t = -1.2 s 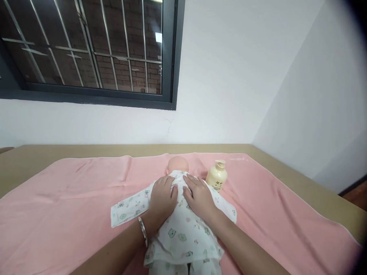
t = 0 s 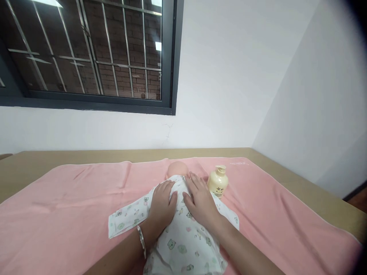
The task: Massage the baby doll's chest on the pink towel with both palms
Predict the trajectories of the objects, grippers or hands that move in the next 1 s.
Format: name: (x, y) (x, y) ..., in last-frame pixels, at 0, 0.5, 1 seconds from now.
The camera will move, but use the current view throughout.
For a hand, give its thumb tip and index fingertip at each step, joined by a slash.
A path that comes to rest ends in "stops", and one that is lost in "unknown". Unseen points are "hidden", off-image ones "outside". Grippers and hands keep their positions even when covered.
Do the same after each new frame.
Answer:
right hand: (186, 193)/(185, 177) (180, 201)/(177, 186) (181, 199)/(178, 184)

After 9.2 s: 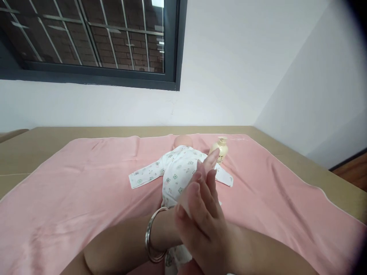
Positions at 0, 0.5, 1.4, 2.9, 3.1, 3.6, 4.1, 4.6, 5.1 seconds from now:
right hand: (163, 269)/(160, 211) (201, 214)/(193, 177) (184, 158)/(183, 149) (183, 152)/(184, 152) (177, 163)/(172, 153) (182, 156)/(184, 152) (184, 156)/(181, 154) (184, 155)/(184, 154) (185, 156)/(185, 152)

